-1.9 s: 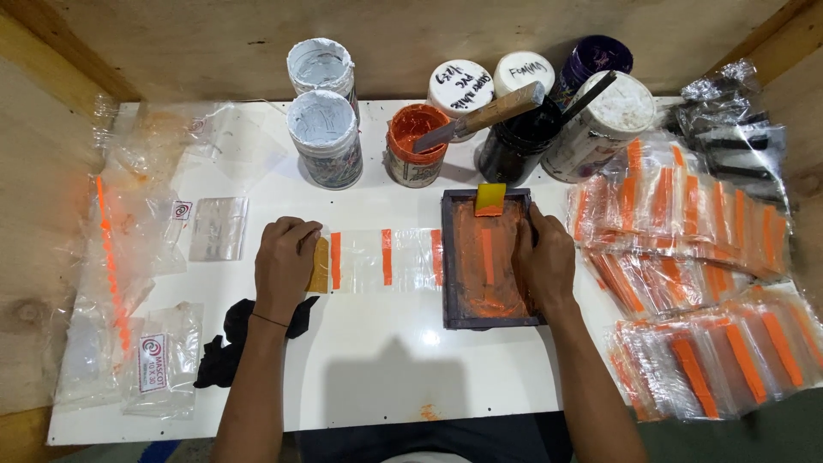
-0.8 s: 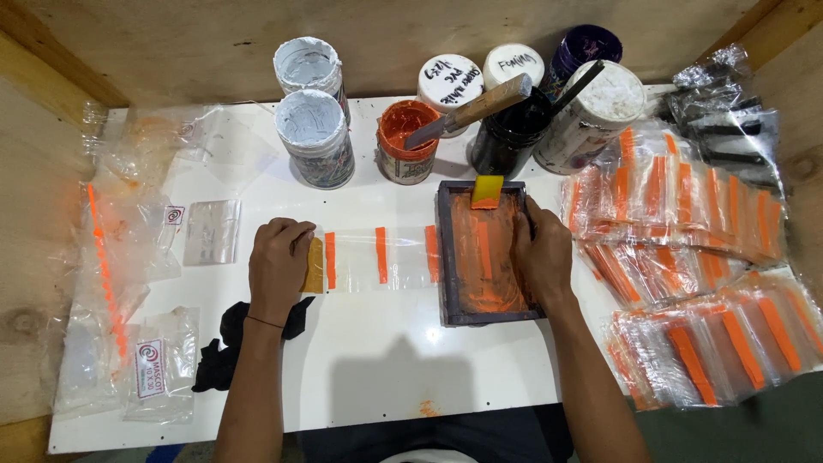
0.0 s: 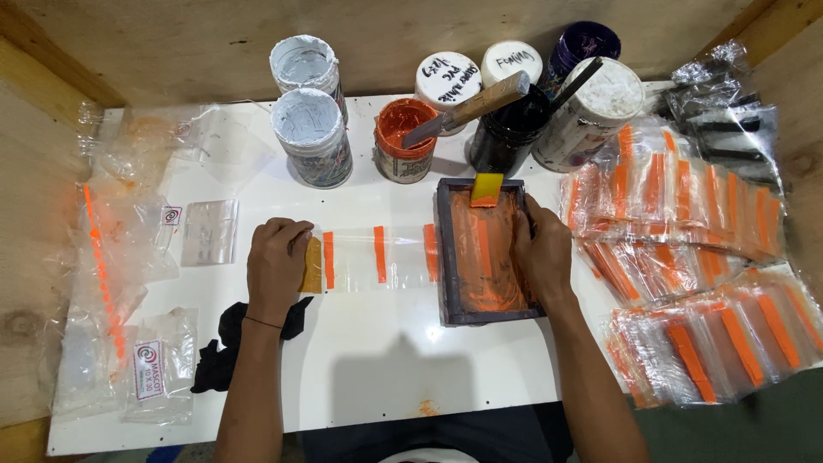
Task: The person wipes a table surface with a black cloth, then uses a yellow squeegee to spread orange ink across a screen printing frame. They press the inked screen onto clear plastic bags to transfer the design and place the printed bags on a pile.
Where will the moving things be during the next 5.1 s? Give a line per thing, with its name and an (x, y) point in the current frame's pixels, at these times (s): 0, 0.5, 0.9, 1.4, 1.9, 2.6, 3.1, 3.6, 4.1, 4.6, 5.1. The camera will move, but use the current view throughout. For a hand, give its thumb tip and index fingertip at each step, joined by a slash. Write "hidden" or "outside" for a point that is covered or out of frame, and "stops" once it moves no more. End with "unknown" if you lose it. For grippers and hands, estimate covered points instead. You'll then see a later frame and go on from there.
screen printing frame with orange ink: (489, 251) (489, 250) (490, 251) (491, 251) (442, 324) (424, 361) stops
clear bag strip with orange stripes: (406, 253) (406, 253) (406, 253) (406, 253) (406, 253) (406, 253) (402, 254) (403, 252) (404, 241) (477, 250) (749, 341)
yellow squeegee: (486, 189) (486, 189) (486, 189) (486, 189) (381, 296) (357, 359) stops
left hand: (307, 231)/(308, 228) (307, 231)/(307, 225) (308, 231)/(308, 226) (306, 231)/(309, 228) (307, 230)/(309, 228) (305, 230)/(308, 227) (304, 233)/(304, 225) (308, 237)/(309, 232) (303, 232)/(301, 221) (346, 257)/(344, 237) (570, 319)/(574, 295)
right hand: (521, 213)/(527, 197) (521, 213)/(527, 197) (521, 213)/(527, 196) (521, 213)/(527, 197) (411, 267)/(401, 257) (378, 320)/(367, 306) (499, 229)/(493, 212) (486, 230)/(485, 223) (494, 221)/(496, 212) (582, 228)/(585, 220) outside

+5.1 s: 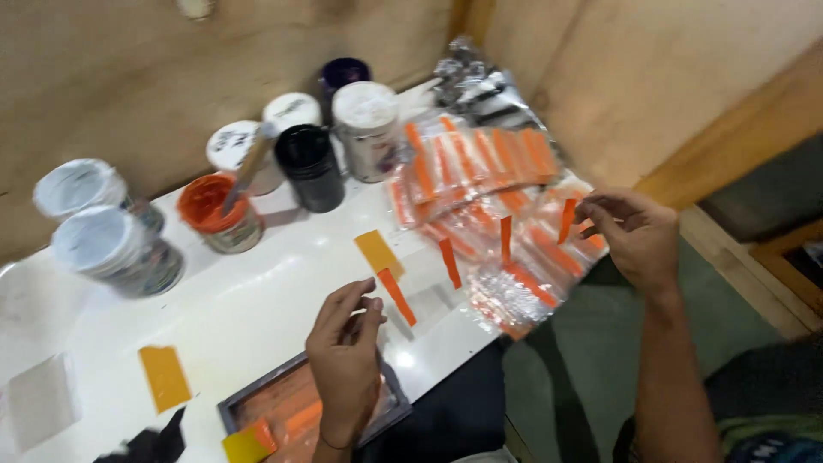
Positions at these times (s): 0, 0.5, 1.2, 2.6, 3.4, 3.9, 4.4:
screen printing frame with orange ink: (312, 414) (312, 414) (312, 414) (312, 414) (312, 414) (371, 404) (332, 391)
clear bag strip with orange stripes: (478, 252) (589, 248) (592, 224) (571, 236) (550, 282) stops
black cloth: (148, 445) (148, 445) (148, 445) (148, 445) (148, 445) (148, 445) (176, 435)
yellow squeegee: (249, 444) (249, 444) (249, 444) (249, 444) (249, 444) (252, 427) (255, 409)
left hand: (376, 302)/(374, 280) (490, 291)/(490, 275) (521, 294)/(518, 274) (526, 294)/(520, 271) (493, 320)/(494, 299) (295, 378)/(298, 361) (178, 445)/(160, 426)
right hand: (584, 207)/(585, 203) (703, 186)/(693, 183) (664, 139)/(656, 141) (612, 174)/(607, 175) (566, 187)/(565, 175) (339, 360)/(333, 347) (303, 354)/(296, 344)

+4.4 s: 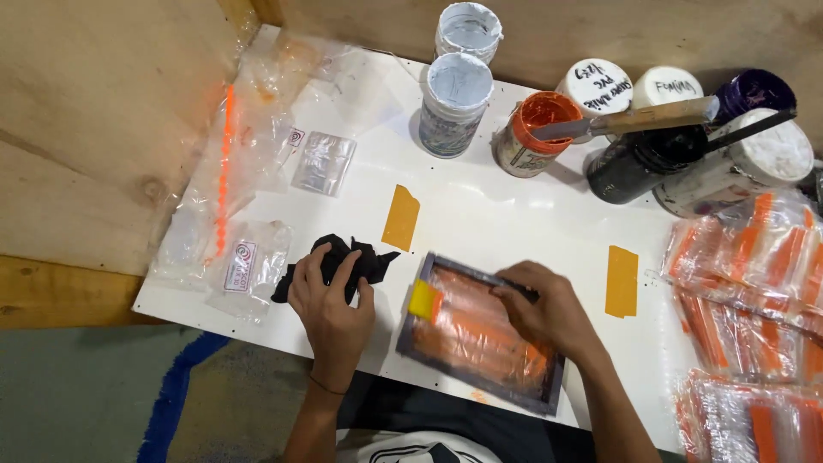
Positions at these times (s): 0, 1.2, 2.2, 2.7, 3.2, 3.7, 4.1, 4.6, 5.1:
screen printing frame with orange ink: (484, 333) (434, 237) stops
black cloth: (337, 265) (439, 345) (455, 338) (490, 372) (450, 336) (456, 356) (455, 355) (455, 348) (488, 353)
yellow squeegee: (426, 301) (380, 222) stops
left hand: (359, 282)/(359, 258) (442, 365)/(451, 357) (441, 351)/(453, 349) (484, 397)/(494, 397) (442, 351)/(453, 348) (456, 378)/(463, 387) (454, 374)/(463, 378) (450, 367)/(457, 370) (492, 365)/(497, 365)
right hand: (493, 290)/(489, 276) (462, 348)/(449, 333) (493, 348)/(484, 328) (502, 350)/(491, 337) (482, 360)/(473, 331) (463, 390)/(468, 391) (466, 387)/(470, 384) (464, 374)/(472, 376) (513, 367)/(515, 375)

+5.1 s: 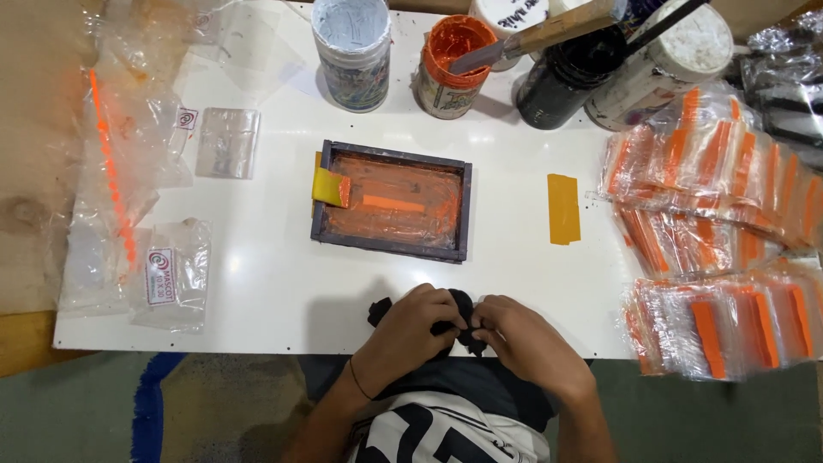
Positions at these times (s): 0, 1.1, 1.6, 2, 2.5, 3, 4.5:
screen printing frame with orange ink: (392, 202) (393, 204) (417, 218) (451, 288) (448, 303) stops
black cloth: (453, 319) (282, 282) (251, 281) stops
yellow squeegee: (331, 188) (334, 187) (353, 203) (384, 279) (381, 295) stops
left hand: (457, 330)/(463, 330) (267, 291)/(294, 284) (287, 230)/(312, 230) (353, 225)/(375, 209) (360, 227)/(381, 215) (349, 219)/(363, 212) (226, 143)/(194, 124)
right hand: (478, 331)/(480, 338) (428, 176)/(416, 154) (445, 173)/(436, 165) (477, 243)/(467, 230) (473, 261)/(460, 244) (464, 258)/(454, 236) (237, 129)/(241, 142)

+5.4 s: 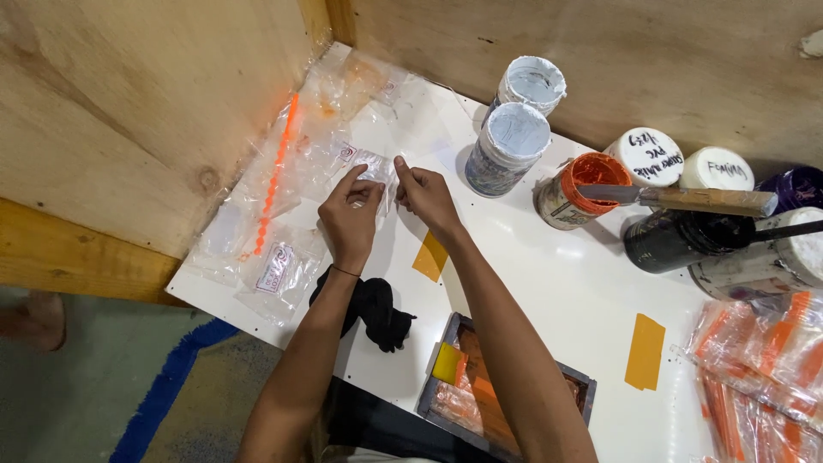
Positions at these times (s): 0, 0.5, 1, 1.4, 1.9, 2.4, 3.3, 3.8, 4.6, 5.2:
plain clear plastic bag strip: (383, 180) (385, 176) (405, 193) (419, 205) (455, 229) (495, 267) (546, 293) stops
left hand: (378, 188)/(362, 164) (391, 183)/(381, 161) (390, 199)/(401, 190) (387, 200)/(396, 191) (385, 200)/(394, 192) (395, 200)/(403, 193) (458, 264)/(469, 241) (464, 280)/(478, 246) (462, 292)/(475, 241) (459, 287)/(474, 242)
right hand: (396, 157)/(395, 194) (398, 160)/(392, 186) (419, 194)/(417, 196) (444, 214)/(441, 212) (510, 253)/(505, 248) (591, 311)/(582, 297) (628, 341)/(636, 312) (631, 351)/(645, 315) (633, 365)/(645, 316) (633, 363)/(645, 316)

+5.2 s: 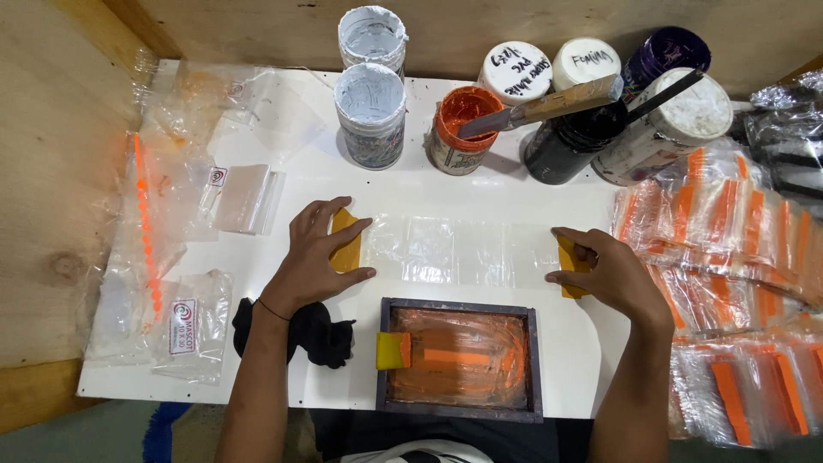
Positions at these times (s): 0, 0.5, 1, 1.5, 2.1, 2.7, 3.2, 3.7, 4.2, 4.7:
screen printing frame with orange ink: (459, 360) (459, 360) (461, 360) (458, 346) (413, 250) (394, 246) (389, 245) stops
plain clear plastic bag strip: (459, 252) (456, 253) (459, 252) (459, 251) (512, 259) stops
yellow squeegee: (393, 350) (393, 350) (393, 350) (395, 321) (408, 187) (396, 186) (389, 189) stops
left hand: (372, 274)/(372, 224) (369, 271)/(369, 223) (371, 273)/(370, 223) (365, 261)/(369, 234) (346, 226)/(353, 205) (338, 225)/(347, 206) (332, 227)/(343, 209) (333, 229)/(342, 212) (337, 226)/(339, 204) (336, 224)/(343, 200)
right hand: (558, 283)/(557, 233) (554, 268)/(557, 227) (435, 326)/(426, 297) (441, 295)/(435, 280) (446, 226)/(454, 221) (435, 227)/(443, 221) (428, 231)/(439, 222) (425, 233)/(437, 223) (443, 217)/(448, 210) (398, 185)/(396, 166)

